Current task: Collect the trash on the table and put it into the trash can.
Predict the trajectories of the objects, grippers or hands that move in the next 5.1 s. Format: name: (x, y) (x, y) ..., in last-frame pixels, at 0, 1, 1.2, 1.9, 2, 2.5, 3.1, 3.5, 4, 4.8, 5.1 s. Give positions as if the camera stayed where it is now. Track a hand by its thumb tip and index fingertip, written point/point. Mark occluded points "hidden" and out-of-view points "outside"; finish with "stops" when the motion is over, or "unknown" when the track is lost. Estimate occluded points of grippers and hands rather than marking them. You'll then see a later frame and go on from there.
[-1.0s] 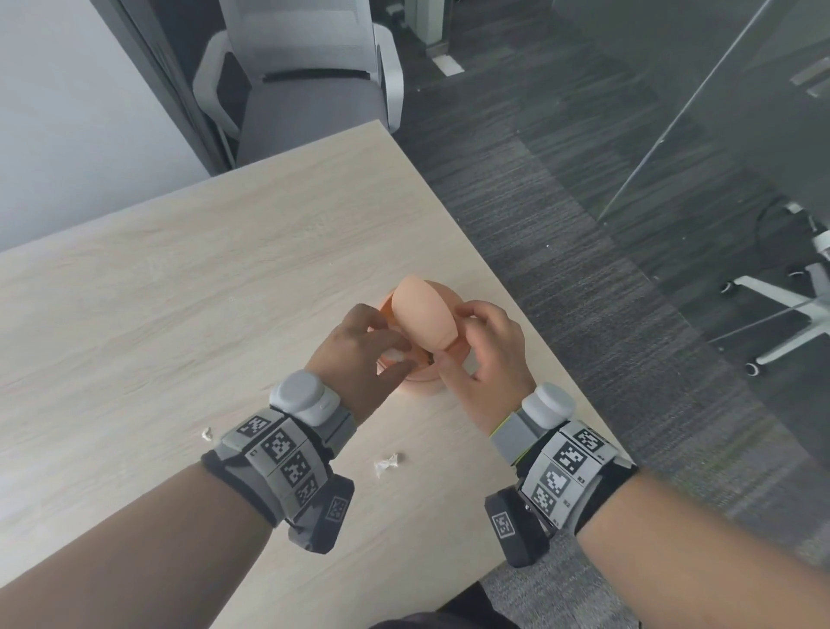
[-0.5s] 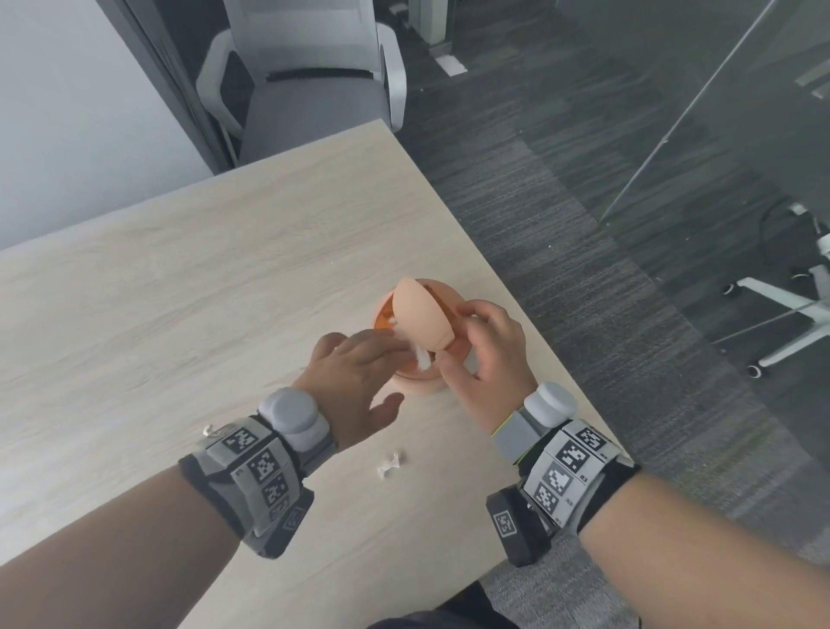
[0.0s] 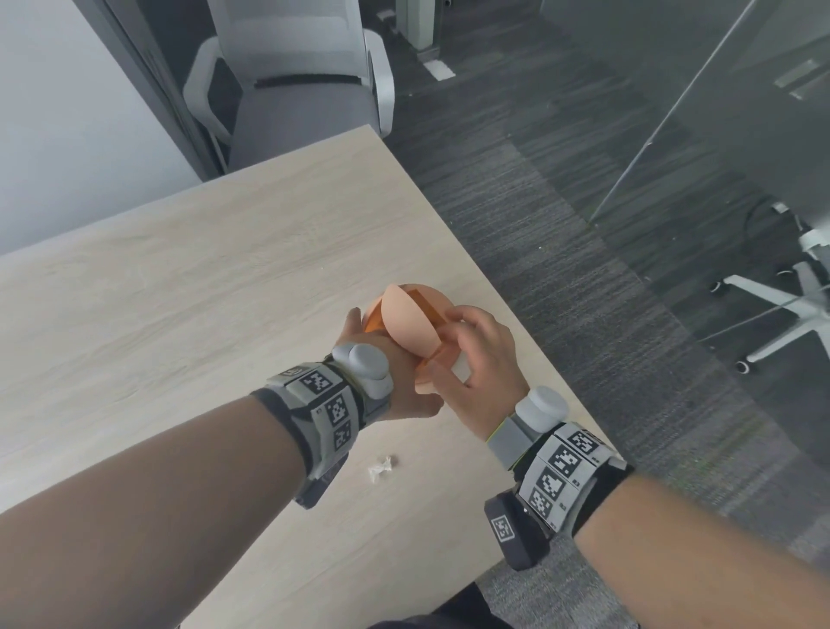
crumpled white paper scrap: (381, 468) (367, 475) (332, 467) hidden hidden hidden hidden hidden hidden hidden hidden
small white paper bit: (199, 441) (199, 441) (199, 441) (199, 441) (199, 441) (199, 441) (192, 439) (178, 499) hidden hidden hidden
clear plastic scrap: hidden hidden (116, 535) (137, 541) (137, 541) (151, 545) (119, 540) (137, 519) hidden hidden hidden
left hand: (439, 390)/(440, 339) (176, 480)/(180, 459) (141, 524)/(144, 501) (116, 558)/(132, 527) (113, 565)/(123, 530) (150, 550)/(157, 539) (116, 553)/(112, 554) (128, 533)/(127, 529) (228, 478)/(225, 471) (219, 487)/(211, 489) (251, 456)/(248, 463)
right hand: (430, 366)/(431, 339) (377, 478)/(377, 466) (350, 461)/(357, 466) (239, 504)/(232, 507) (217, 524)/(201, 520) (182, 491)/(186, 488) (185, 441)/(199, 444) (171, 502)/(178, 508) (219, 466)/(220, 478) (298, 439)/(293, 455) (285, 410)/(278, 426)

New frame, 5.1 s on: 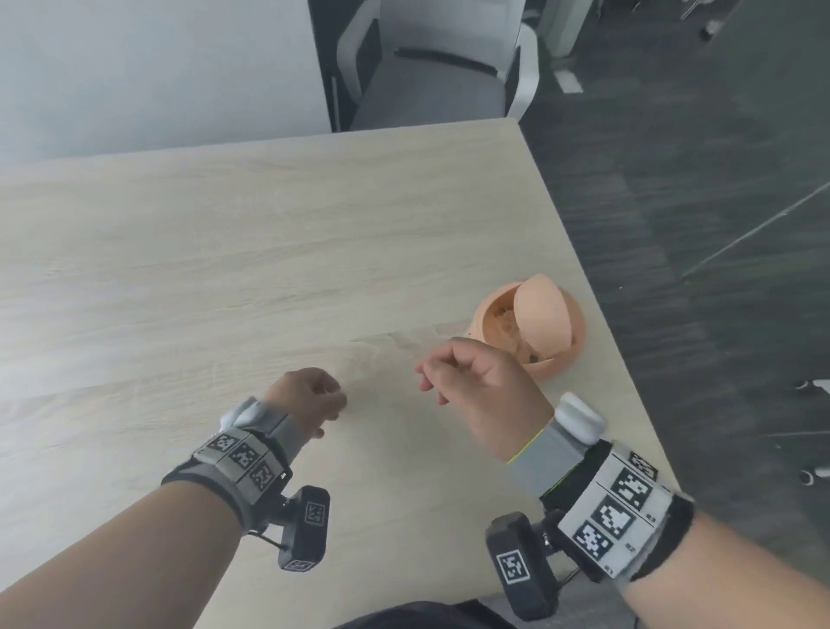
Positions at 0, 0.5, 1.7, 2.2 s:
small peach swing-lid trash can: (529, 329) (522, 337) (511, 334) (444, 341)
left hand: (344, 396)/(340, 401) (500, 334)/(487, 335) (491, 363)/(492, 350) (425, 371)/(417, 303)
right hand: (430, 364)/(417, 377) (548, 312)/(556, 274) (576, 309)/(567, 302) (498, 306)/(483, 291)

